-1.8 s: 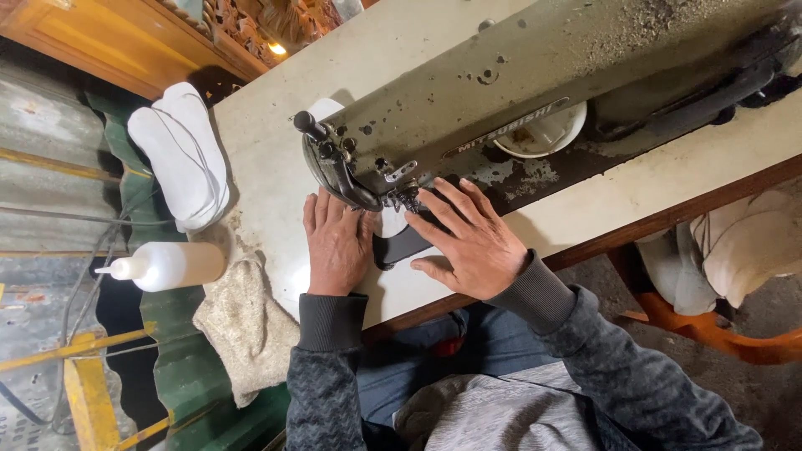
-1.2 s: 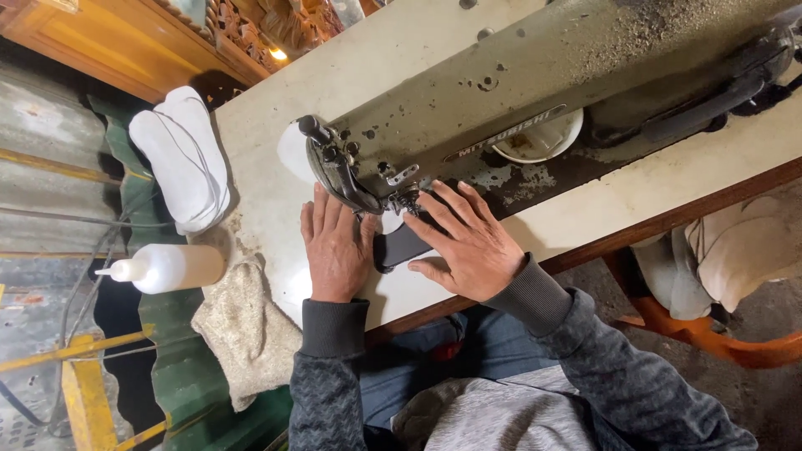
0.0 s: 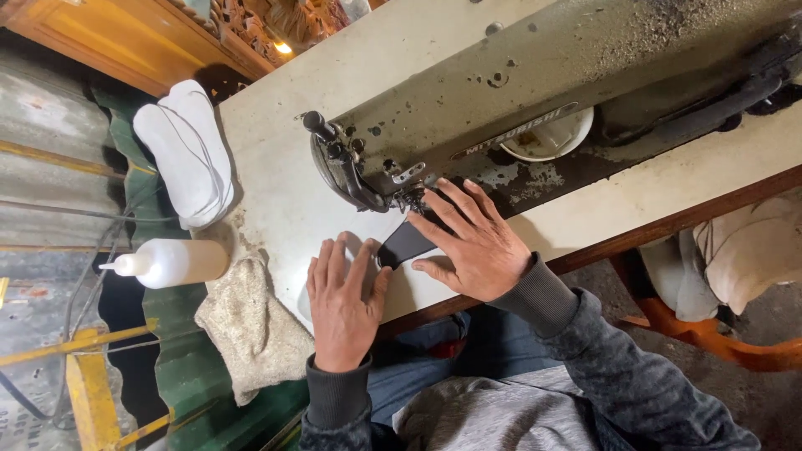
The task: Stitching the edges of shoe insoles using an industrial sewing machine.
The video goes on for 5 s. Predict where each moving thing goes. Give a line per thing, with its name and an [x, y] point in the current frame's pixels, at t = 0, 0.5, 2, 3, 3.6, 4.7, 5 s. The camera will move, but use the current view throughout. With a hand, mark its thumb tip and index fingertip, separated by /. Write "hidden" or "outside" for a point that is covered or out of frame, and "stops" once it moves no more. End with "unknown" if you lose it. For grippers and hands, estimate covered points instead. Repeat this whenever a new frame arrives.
white shoe insole: [350, 257] [397, 261] [403, 253] [401, 242] [399, 233] [393, 222] [390, 219]
left hand: [390, 272]/[371, 243] [434, 317]/[405, 279] [442, 316]/[422, 276] [438, 301]/[418, 262] [427, 293]/[411, 255] [411, 270]/[387, 227] [403, 262]/[381, 219]
right hand: [412, 266]/[412, 217] [418, 261]/[414, 214] [422, 253]/[414, 216] [423, 255]/[415, 213] [423, 254]/[416, 213] [417, 252]/[421, 218] [416, 251]/[422, 218]

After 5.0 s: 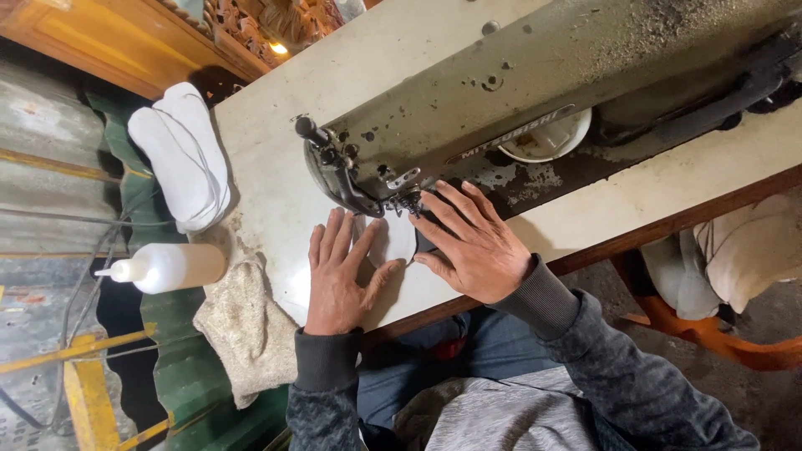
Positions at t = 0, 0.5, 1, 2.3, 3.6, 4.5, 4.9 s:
white shoe insole: [386, 223] [374, 213] [363, 198] [328, 188] [335, 238] [355, 258] [368, 262]
left hand: [400, 266]/[378, 223] [397, 257]/[374, 218] [391, 253]/[372, 216] [383, 248]/[371, 217] [393, 261]/[377, 233] [396, 273]/[378, 242] [389, 301]/[370, 268]

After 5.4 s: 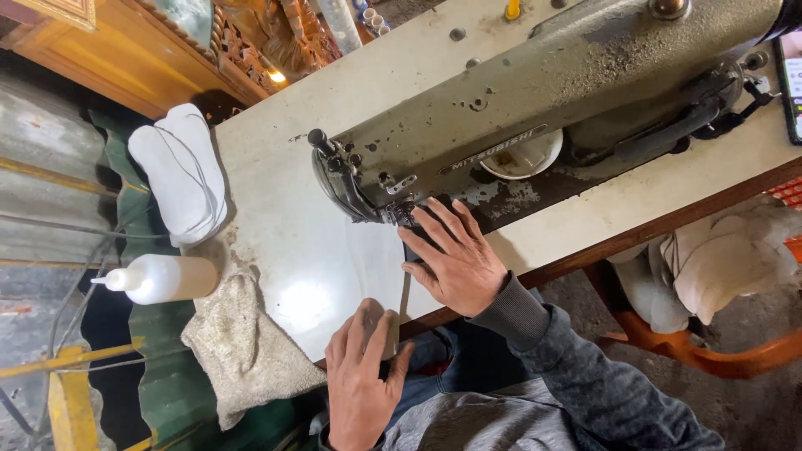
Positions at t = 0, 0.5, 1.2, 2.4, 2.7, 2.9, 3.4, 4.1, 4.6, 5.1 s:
white shoe insole: [377, 269] [378, 269] [382, 265] [384, 249] [384, 246] [384, 244] [384, 239] [382, 235] [382, 232] [381, 224]
left hand: [411, 347]/[390, 313] [400, 346]/[388, 319] [408, 335]/[390, 306] [401, 311]/[389, 283] [401, 305]/[387, 278] [400, 303]/[387, 274] [400, 296]/[387, 266] [403, 279]/[387, 257] [401, 272]/[384, 249] [393, 260]/[380, 241]

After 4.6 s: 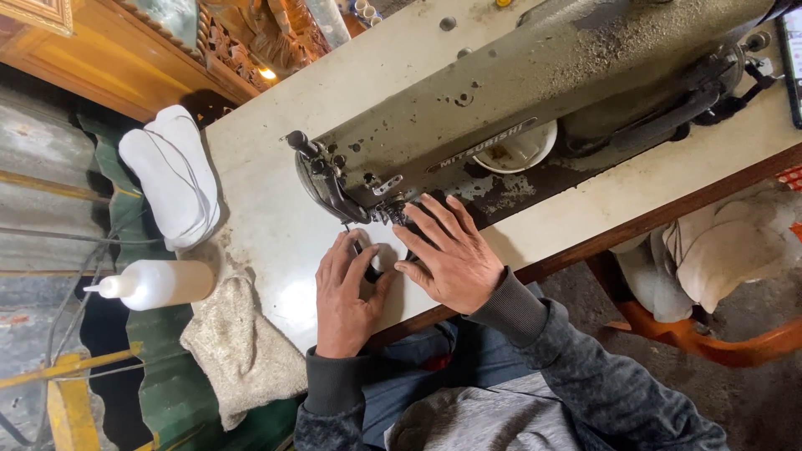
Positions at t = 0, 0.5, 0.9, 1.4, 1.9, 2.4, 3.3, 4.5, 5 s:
white shoe insole: [373, 232] [372, 223] [360, 198] [351, 188] [329, 192] [315, 218] [356, 271] [393, 271] [394, 265]
left hand: [395, 271]/[377, 248] [386, 259]/[372, 240] [383, 250]/[367, 227] [379, 242]/[363, 220] [380, 240]/[360, 222] [383, 251]/[357, 227] [384, 296]/[357, 264] [433, 350]/[417, 320] [436, 339]/[423, 314]

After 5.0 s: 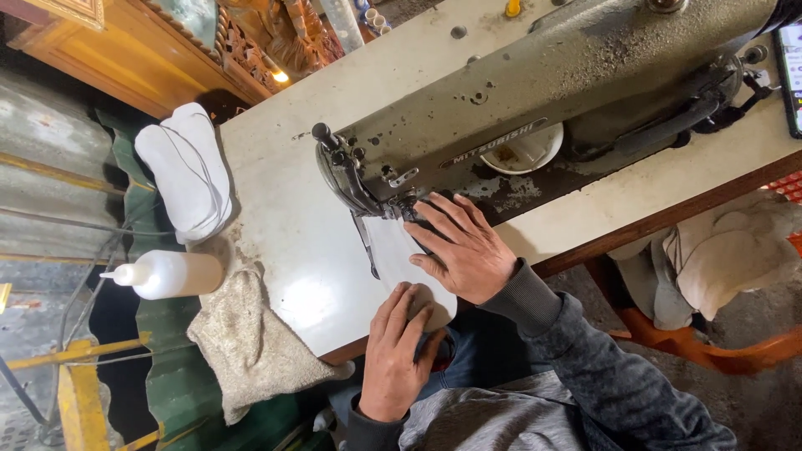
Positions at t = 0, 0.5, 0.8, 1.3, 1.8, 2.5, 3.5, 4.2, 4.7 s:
white shoe insole: [402, 259] [401, 256] [400, 253] [398, 248] [403, 248] [397, 244] [392, 236] [389, 232] [389, 229]
left hand: [442, 333]/[430, 308] [433, 325]/[417, 293] [429, 320]/[414, 287] [426, 314]/[410, 281] [423, 308]/[409, 271] [417, 300]/[401, 265] [411, 288]/[392, 253] [405, 281]/[388, 248] [402, 274]/[386, 244]

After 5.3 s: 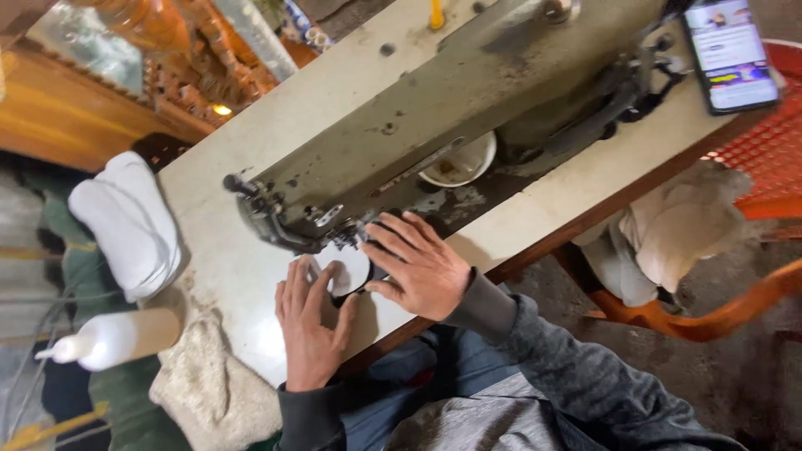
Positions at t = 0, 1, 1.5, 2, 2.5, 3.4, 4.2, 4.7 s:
white shoe insole: [333, 253] [319, 222] [304, 216] [276, 249] [295, 304] [349, 295] [347, 281] [345, 276]
left hand: [354, 299]/[334, 266] [343, 279]/[324, 254] [340, 275]/[321, 255] [351, 283]/[327, 262] [358, 297]/[332, 279] [405, 358]/[368, 316] [389, 352]/[363, 316] [378, 341]/[357, 308]

